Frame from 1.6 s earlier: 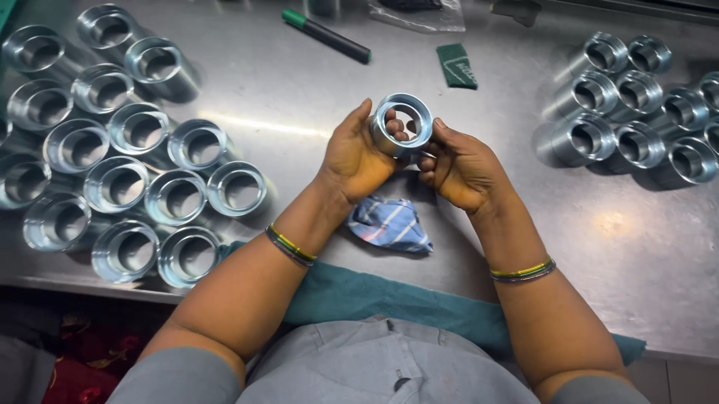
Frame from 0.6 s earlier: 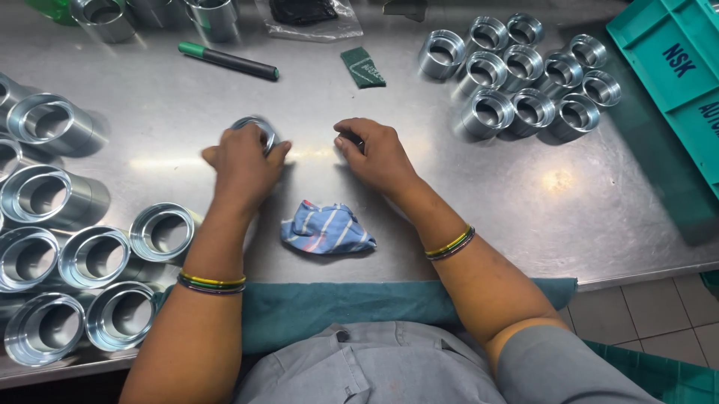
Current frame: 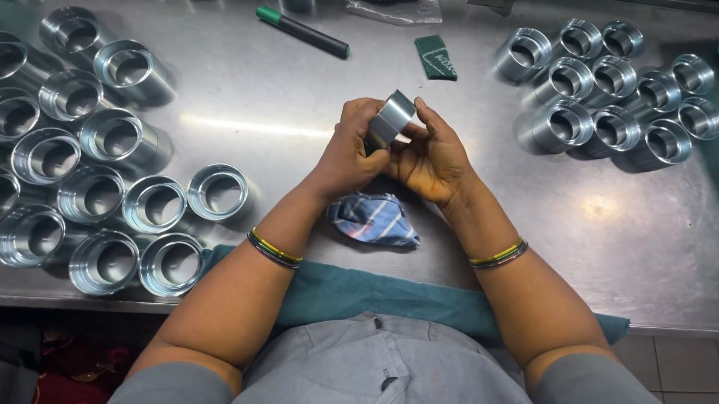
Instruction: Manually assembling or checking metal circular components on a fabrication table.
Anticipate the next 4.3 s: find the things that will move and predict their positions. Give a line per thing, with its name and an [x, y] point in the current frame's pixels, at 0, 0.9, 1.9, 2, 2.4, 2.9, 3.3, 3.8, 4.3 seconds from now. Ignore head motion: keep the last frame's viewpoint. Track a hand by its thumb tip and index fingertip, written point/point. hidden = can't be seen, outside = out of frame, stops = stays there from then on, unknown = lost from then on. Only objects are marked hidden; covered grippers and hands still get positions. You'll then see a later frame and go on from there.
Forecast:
shiny steel ring: [392, 119] [387, 118] [495, 102] [491, 97] [467, 93] [412, 115] [376, 134] [367, 136] [365, 139]
shiny steel ring: hidden [237, 128] [237, 128] [274, 130] [307, 114] stops
left hand: [385, 153]/[391, 109] [381, 154]/[391, 101] [334, 132]/[302, 101] [340, 135]/[313, 98] [339, 136]/[317, 110] [367, 111]/[355, 94] [361, 118]/[365, 130] [364, 137]/[368, 139] [366, 134]/[367, 136]
right hand: [412, 106]/[392, 106] [408, 108]/[389, 100] [471, 116]/[485, 107] [474, 109]/[484, 103] [484, 100]/[475, 92] [444, 120]/[437, 111] [421, 110]/[401, 117] [415, 105]/[393, 117] [413, 107]/[392, 119]

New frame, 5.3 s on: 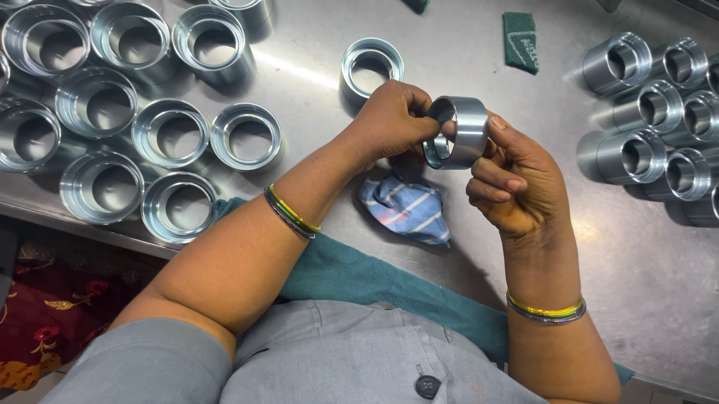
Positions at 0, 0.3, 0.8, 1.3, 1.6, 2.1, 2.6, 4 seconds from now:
shiny steel ring: [455, 132] [457, 129] [458, 131] [427, 98] [411, 90] [429, 102] [441, 123] [452, 112]
green scouring pad: [520, 42] [520, 42] [520, 42] [485, 29] [497, 100] [450, 144] [467, 109] [454, 144]
left hand: [435, 126]/[433, 129] [436, 124]/[433, 126] [430, 127]/[436, 121] [435, 70]/[432, 100] [414, 51]/[421, 83] [445, 77]/[437, 87] [447, 85]/[446, 115] [456, 75]/[454, 103]
right hand: [500, 118]/[470, 114] [503, 115]/[471, 110] [503, 119]/[475, 113] [474, 60]/[494, 25] [512, 105]/[515, 70] [451, 123]/[447, 129] [457, 111]/[466, 108] [453, 156]/[449, 143]

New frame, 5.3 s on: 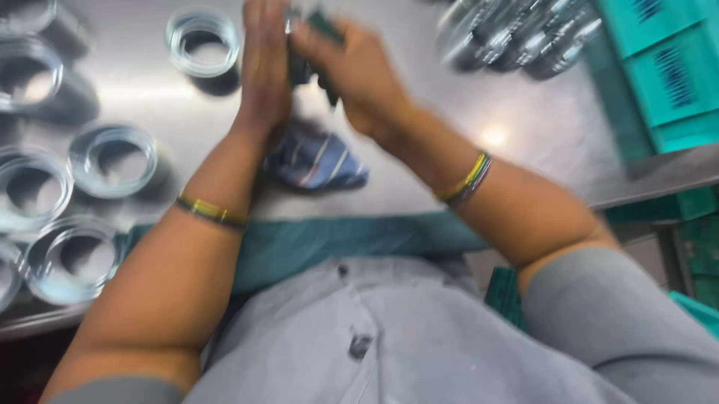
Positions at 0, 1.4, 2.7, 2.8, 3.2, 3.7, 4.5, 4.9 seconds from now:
shiny steel ring: [294, 47] [301, 83] [317, 65] [318, 74] [310, 75] [424, 78] [453, 62] [453, 62]
shiny steel ring: [204, 46] [204, 46] [204, 46] [204, 46] [204, 46] [235, 63] [321, 84] [324, 87]
green scouring pad: [325, 45] [309, 109] [328, 67] [328, 108] outside [380, 8] stops
left hand: [277, 30]/[291, 24] [268, 50]/[290, 81] [289, 32]/[317, 39] [284, 28]/[318, 49] [261, 34]/[328, 63] [280, 72]/[248, 56] [315, 120]/[319, 70] [316, 128]/[321, 68]
right hand: [295, 54]/[307, 57] [314, 111]/[321, 94] [313, 87]/[322, 87] [322, 113]/[328, 101] [372, 64]/[382, 4] [419, 98]/[422, 87] [329, 88]/[327, 50] [351, 60]/[316, 75]

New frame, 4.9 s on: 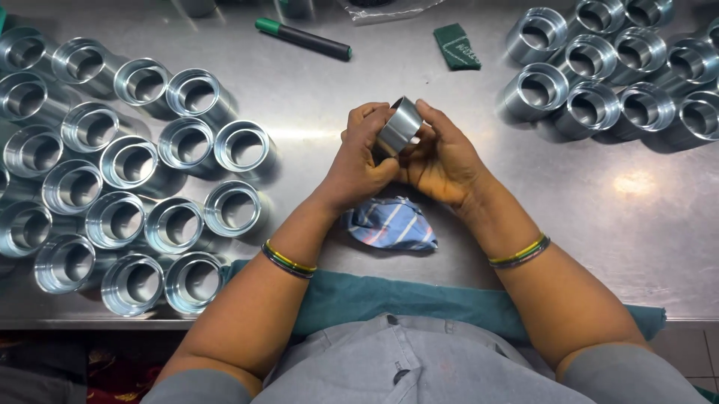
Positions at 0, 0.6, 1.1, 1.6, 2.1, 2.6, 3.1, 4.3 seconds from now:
shiny steel ring: [399, 126] [393, 125] [373, 119] [590, 64] [579, 67] stops
shiny steel ring: [244, 148] [244, 148] [244, 148] [244, 148] [341, 119] [399, 118] [395, 132] [394, 128]
left hand: [391, 162]/[396, 109] [389, 160]/[392, 108] [335, 98]/[358, 118] [353, 131]/[322, 103] [360, 135]/[345, 129] [393, 153]/[399, 114] [390, 164]/[395, 118] [389, 163]/[394, 122]
right hand: [422, 103]/[392, 116] [413, 113]/[390, 110] [416, 110]/[398, 128] [547, 84]/[558, 70] [394, 129]/[391, 119] [422, 112]/[392, 122] [417, 101]/[393, 111] [401, 114]/[385, 108]

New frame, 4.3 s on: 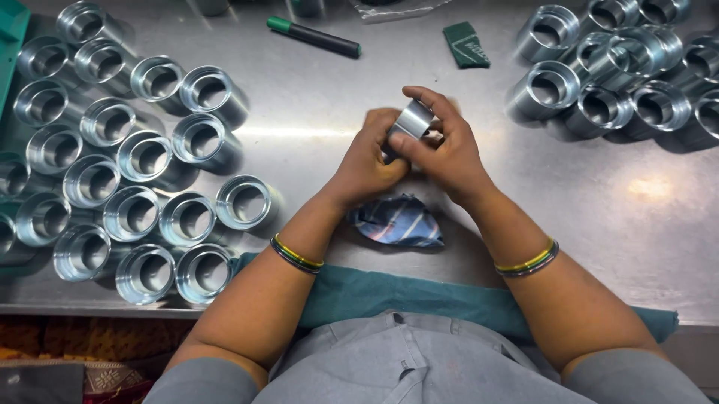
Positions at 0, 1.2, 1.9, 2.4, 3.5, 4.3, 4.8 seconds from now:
shiny steel ring: [411, 123] [482, 80] [501, 50] stops
shiny steel ring: [210, 93] [210, 93] [421, 126] [418, 130] [382, 126] [528, 58] [528, 58]
shiny steel ring: hidden hidden hidden hidden [225, 82] [338, 119] [401, 122]
left hand: [405, 160]/[411, 117] [294, 129]/[243, 107] [410, 162]/[410, 120] [410, 171]/[423, 123] [352, 99]/[371, 111] [361, 136]/[345, 128] [403, 155]/[404, 112]
right hand: [419, 109]/[402, 102] [462, 116]/[465, 98] [399, 144]/[419, 97] [438, 104]/[407, 118] [427, 101]/[409, 118] [419, 122]/[423, 104] [406, 129]/[410, 99]

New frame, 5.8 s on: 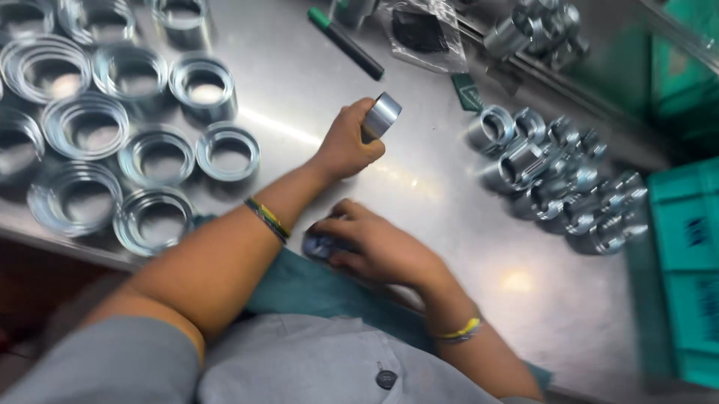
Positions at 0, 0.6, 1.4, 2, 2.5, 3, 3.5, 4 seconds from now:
shiny steel ring: [381, 116] [362, 121] [364, 98] [382, 111] [382, 101] [362, 97] [429, 123] [451, 119]
shiny steel ring: [203, 85] [203, 85] [203, 85] [203, 85] [203, 85] [203, 85] [203, 85] [321, 93]
blue plaid cloth: [324, 244] [384, 145] [398, 130] [381, 185] [381, 185] [381, 185] [381, 185] [340, 223]
left hand: [377, 139]/[378, 106] [382, 143]/[379, 118] [378, 128]/[378, 98] [388, 140]/[398, 101] [387, 140]/[396, 96] [370, 103]/[377, 84] [293, 67]/[259, 42] [345, 113]/[335, 103]
right hand: [342, 255]/[326, 220] [376, 79]/[365, 71] [395, 72]/[384, 69] [414, 84]/[386, 86] [401, 93]/[391, 77] [413, 95]/[386, 103] [420, 136]/[438, 124] [359, 158]/[362, 164]

